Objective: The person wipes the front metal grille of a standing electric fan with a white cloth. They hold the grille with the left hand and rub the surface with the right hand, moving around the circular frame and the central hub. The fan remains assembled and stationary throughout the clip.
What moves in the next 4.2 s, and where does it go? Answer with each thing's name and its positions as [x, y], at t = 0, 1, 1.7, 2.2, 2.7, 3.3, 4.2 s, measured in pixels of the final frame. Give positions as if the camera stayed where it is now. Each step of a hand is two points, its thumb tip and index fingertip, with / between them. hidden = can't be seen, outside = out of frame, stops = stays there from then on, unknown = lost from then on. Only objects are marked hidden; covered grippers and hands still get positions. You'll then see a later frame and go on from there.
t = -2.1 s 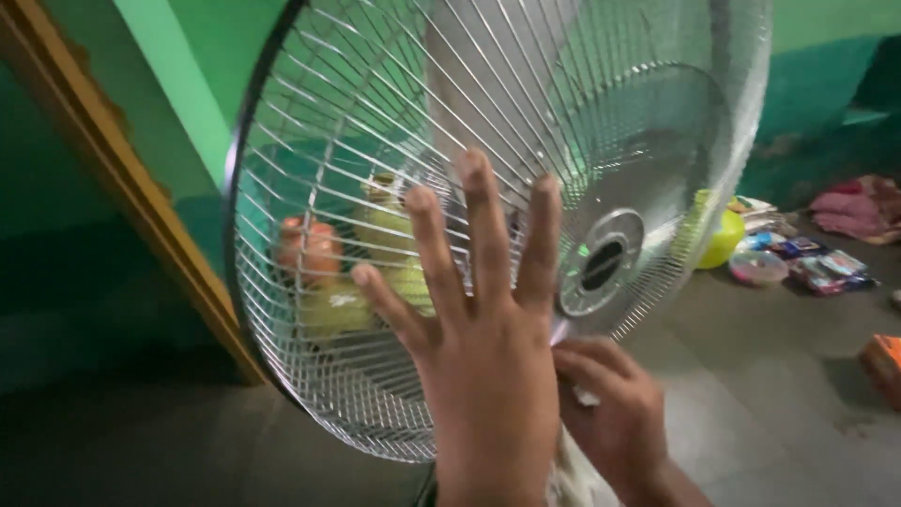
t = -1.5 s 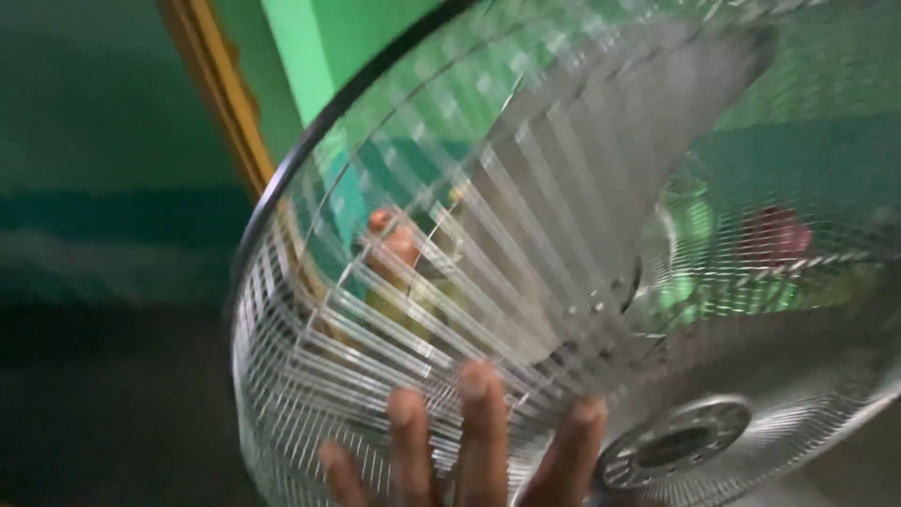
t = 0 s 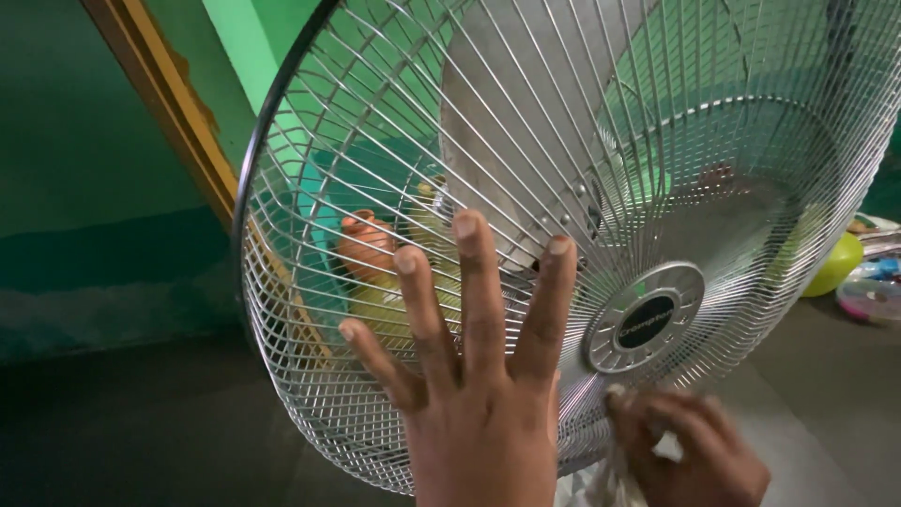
white cloth: [614, 472] [592, 476] [600, 443] [608, 441] [639, 401] [648, 367] [659, 327]
left hand: [555, 335]/[564, 252] [551, 351]/[562, 257] [568, 318]/[515, 227] [562, 321]/[512, 226] [618, 376]/[597, 356] [613, 343]/[617, 300] [567, 297]/[557, 242]
right hand: [611, 395]/[633, 398] [572, 415]/[593, 414] [587, 387]/[617, 390] [608, 388]/[611, 369] [683, 335]/[659, 322] [654, 353]/[649, 293] [661, 171]/[676, 153]

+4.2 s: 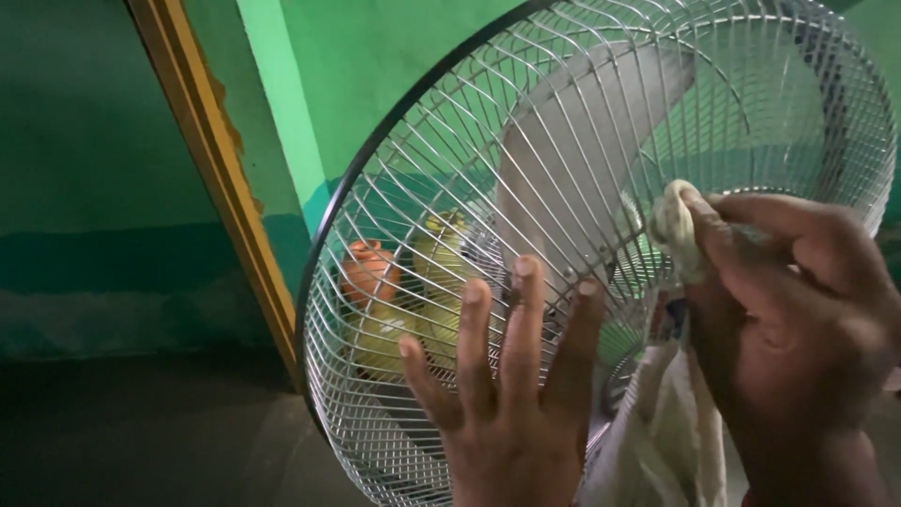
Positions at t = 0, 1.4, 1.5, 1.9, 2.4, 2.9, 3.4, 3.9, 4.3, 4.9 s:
white cloth: [672, 373] [667, 391] [667, 400] [691, 397] [648, 386] [638, 361] [623, 390] [626, 392] [632, 405] [637, 418]
left hand: [589, 337]/[587, 286] [595, 332]/[589, 279] [593, 332]/[592, 278] [586, 333]/[590, 277] [579, 332]/[582, 277] [571, 338]/[552, 279] [585, 339]/[537, 264] [589, 341]/[543, 267] [589, 342]/[528, 262] [593, 341]/[525, 261]
right hand: [684, 237]/[699, 224] [680, 267]/[685, 264] [682, 267]/[687, 269] [721, 274]/[727, 260] [670, 259]/[670, 256] [661, 214]/[664, 208] [636, 248]/[627, 229] [646, 257]/[641, 235] [656, 280]/[649, 259] [664, 334]/[656, 304]

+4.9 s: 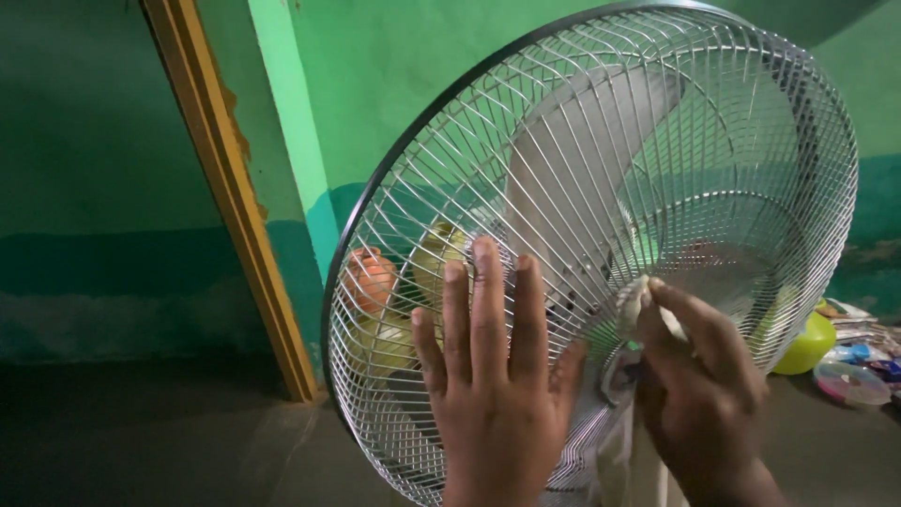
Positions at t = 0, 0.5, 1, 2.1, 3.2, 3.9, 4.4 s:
white cloth: [628, 411] [626, 425] [629, 424] [628, 395] [639, 425] [669, 362] [680, 418]
right hand: [652, 331]/[644, 303] [652, 359]/[649, 333] [658, 382]/[662, 358] [629, 316]/[620, 292] [616, 329]/[615, 303] [696, 226]/[688, 203] [698, 320]/[684, 299]

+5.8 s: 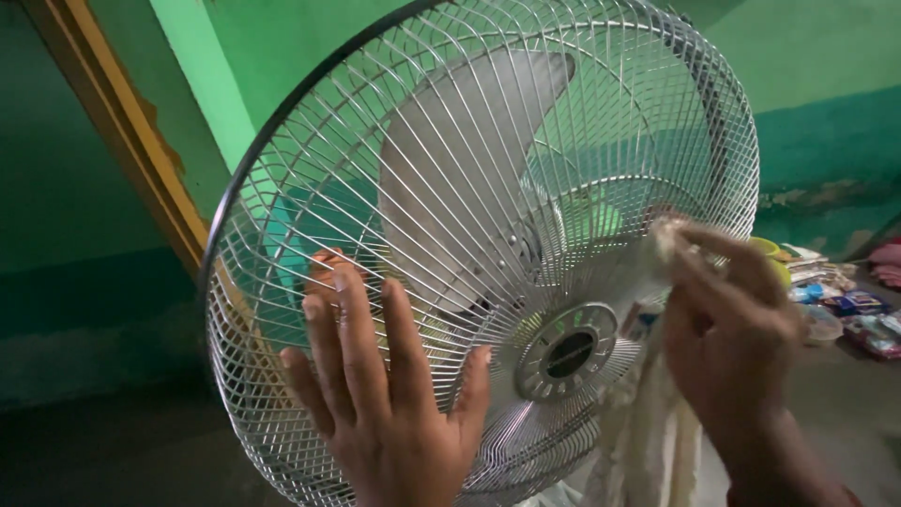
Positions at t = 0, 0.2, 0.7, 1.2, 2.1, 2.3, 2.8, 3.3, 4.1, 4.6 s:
white cloth: [650, 387] [663, 349] [638, 368] [635, 355] [640, 344] [638, 350] [645, 337] [646, 321] [633, 337] [653, 316]
left hand: [482, 347]/[387, 285] [479, 348]/[384, 286] [474, 350]/[378, 288] [472, 346]/[380, 288] [469, 347]/[389, 287] [471, 347]/[390, 285] [474, 351]/[395, 289] [482, 357]/[401, 297] [483, 365]/[408, 302] [482, 367]/[408, 304]
right hand: [689, 264]/[667, 236] [709, 203]/[691, 166] [664, 253]/[646, 229] [674, 220]/[657, 202] [663, 197]/[673, 180] [655, 207]/[659, 198] [652, 178]/[675, 185] [663, 163]/[656, 163] [647, 226]/[661, 221] [648, 205]/[655, 197]

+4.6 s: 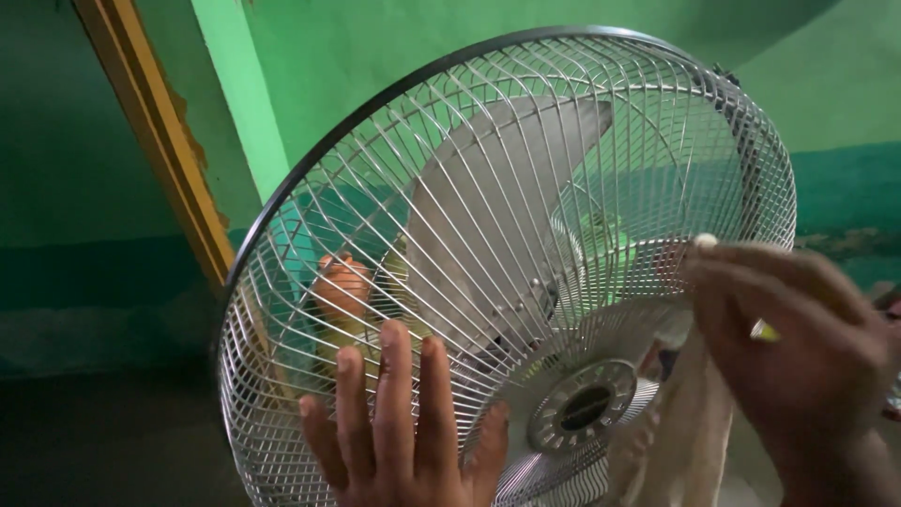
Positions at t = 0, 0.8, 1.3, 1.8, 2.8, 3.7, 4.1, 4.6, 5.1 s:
white cloth: [686, 394] [679, 418] [668, 427] [727, 395] [609, 424] [542, 458] [519, 477] outside outside
left hand: [498, 422]/[430, 352] [498, 421]/[428, 358] [499, 419]/[431, 359] [507, 425]/[442, 355] [504, 410]/[438, 349] [481, 401]/[468, 378] [502, 393]/[435, 365] [595, 432]/[504, 357] [512, 423]/[395, 354]
right hand: [688, 276]/[696, 270] [690, 301]/[720, 284] [687, 319]/[713, 304] [768, 281]/[790, 280] [616, 279]/[625, 278] [561, 413]/[558, 385] [511, 493]/[526, 420] [636, 477]/[646, 430] [585, 458]/[562, 423]

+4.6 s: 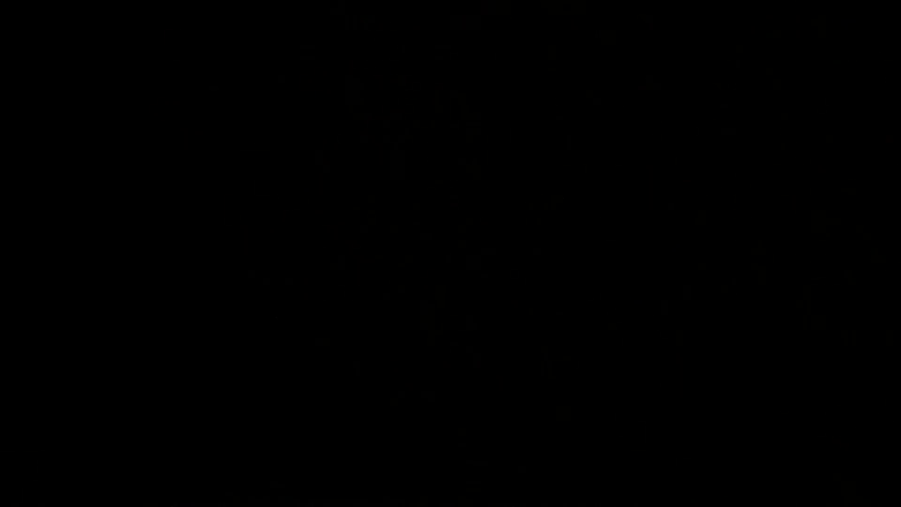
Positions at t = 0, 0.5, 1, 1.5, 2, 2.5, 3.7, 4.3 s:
white cloth: [607, 381] [633, 416] [647, 410] [638, 422] [618, 354] [597, 380] [600, 380] [593, 388]
left hand: [648, 318]/[586, 258] [585, 307]/[510, 243] [573, 305]/[497, 250] [560, 292]/[510, 242] [549, 305]/[495, 256] [531, 319]/[465, 265] [520, 318]/[457, 267] [519, 318]/[460, 268]
right hand: [676, 365]/[689, 329] [637, 342]/[623, 310] [623, 263]/[621, 225] [636, 331]/[624, 282] [598, 263]/[585, 205] [613, 336]/[589, 292] [588, 315]/[582, 297] [593, 345]/[578, 316]

